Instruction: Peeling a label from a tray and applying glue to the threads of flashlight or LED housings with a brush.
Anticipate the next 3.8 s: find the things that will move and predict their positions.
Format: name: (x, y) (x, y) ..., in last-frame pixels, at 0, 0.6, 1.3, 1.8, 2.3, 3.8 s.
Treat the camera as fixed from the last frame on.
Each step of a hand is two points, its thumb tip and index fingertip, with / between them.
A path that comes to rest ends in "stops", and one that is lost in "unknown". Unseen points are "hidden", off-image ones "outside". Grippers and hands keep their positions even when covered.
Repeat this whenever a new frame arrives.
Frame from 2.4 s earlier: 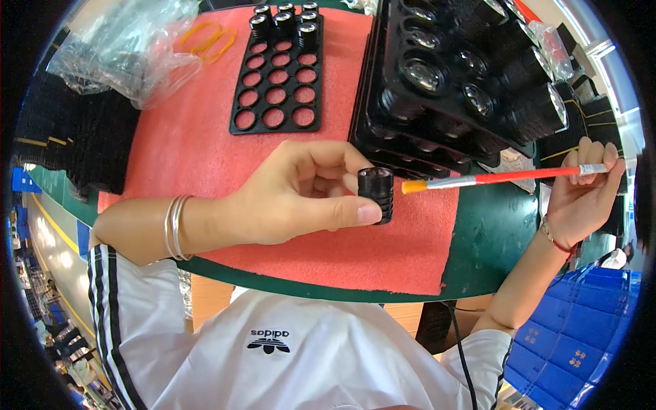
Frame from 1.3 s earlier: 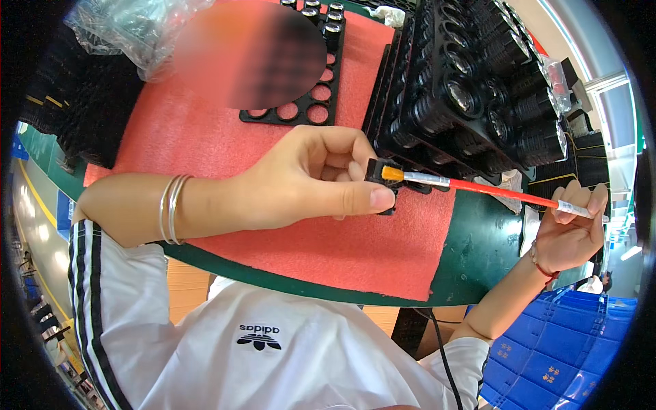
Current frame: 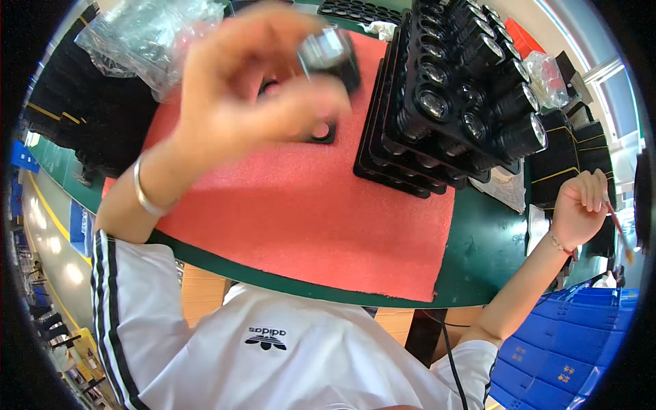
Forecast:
red-handled glue brush: (618, 228) (614, 182) (590, 165) (575, 187) (568, 181) (514, 207)
black flashlight housing: (330, 59) (296, 52) hidden hidden hidden hidden
black flashlight housing: (482, 54) (482, 54) (482, 54) (487, 46) (415, 282) (437, 238)
left hand: (320, 106)/(324, 68) (296, 63)/(283, 51) (412, 47)/(406, 15) (445, 49)/(431, 20) (398, 296)/(419, 263) (431, 255)/(431, 229)
right hand: (604, 192)/(602, 196) (600, 187)/(599, 194) (618, 215)/(606, 184) (614, 209)/(595, 187) (613, 196)/(589, 188) (609, 176)/(591, 184)

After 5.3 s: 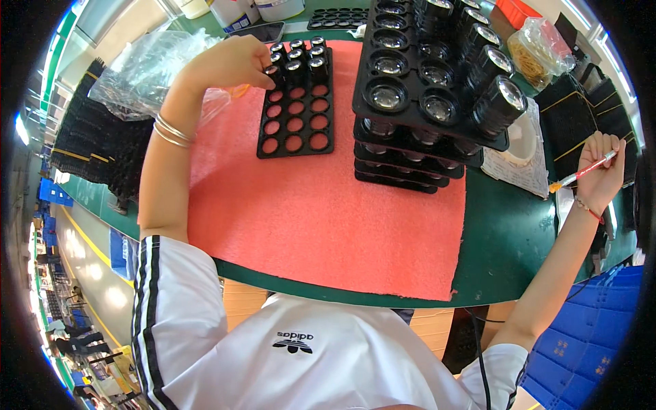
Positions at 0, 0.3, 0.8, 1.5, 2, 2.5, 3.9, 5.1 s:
red-handled glue brush: (582, 172) (580, 168) (568, 139) (587, 152) (578, 148) (572, 143) (560, 151) (513, 192)
black flashlight housing: (437, 14) (437, 14) (437, 14) (404, 117) (384, 230) (385, 218) (385, 213) (404, 210)
left hand: (267, 85)/(258, 72) (269, 84)/(255, 68) (359, 17)/outside (442, 136)/(451, 83) (377, 256)/(396, 225) (381, 241)/(394, 212) (383, 234)/(395, 208) (399, 233)/(396, 212)
right hand: (618, 139)/(613, 154) (620, 141)/(614, 153) (626, 154)/(616, 151) unknown

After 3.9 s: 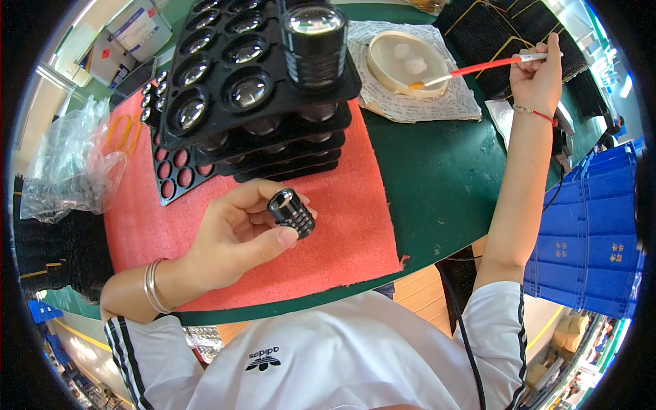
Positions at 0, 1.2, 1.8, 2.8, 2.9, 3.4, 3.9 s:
red-handled glue brush: (480, 67) (433, 131) (450, 130) (533, 129) (527, 123) (505, 102) (499, 51)
black flashlight housing: (291, 213) (305, 203) (314, 206) (248, 274) (207, 204) (195, 103) (191, 105)
left hand: (293, 238)/(297, 205) (302, 234)/(295, 210) (302, 242)/(301, 207) (229, 283)/(241, 258) (193, 221)/(195, 190) (196, 118)/(185, 104) (192, 121)/(174, 106)
right hand: (553, 37)/(543, 51) (576, 51)/(547, 65) (579, 47)/(556, 65) (562, 36)/(558, 61) (557, 32)/(553, 57) (549, 30)/(545, 51) (553, 36)/(547, 49)

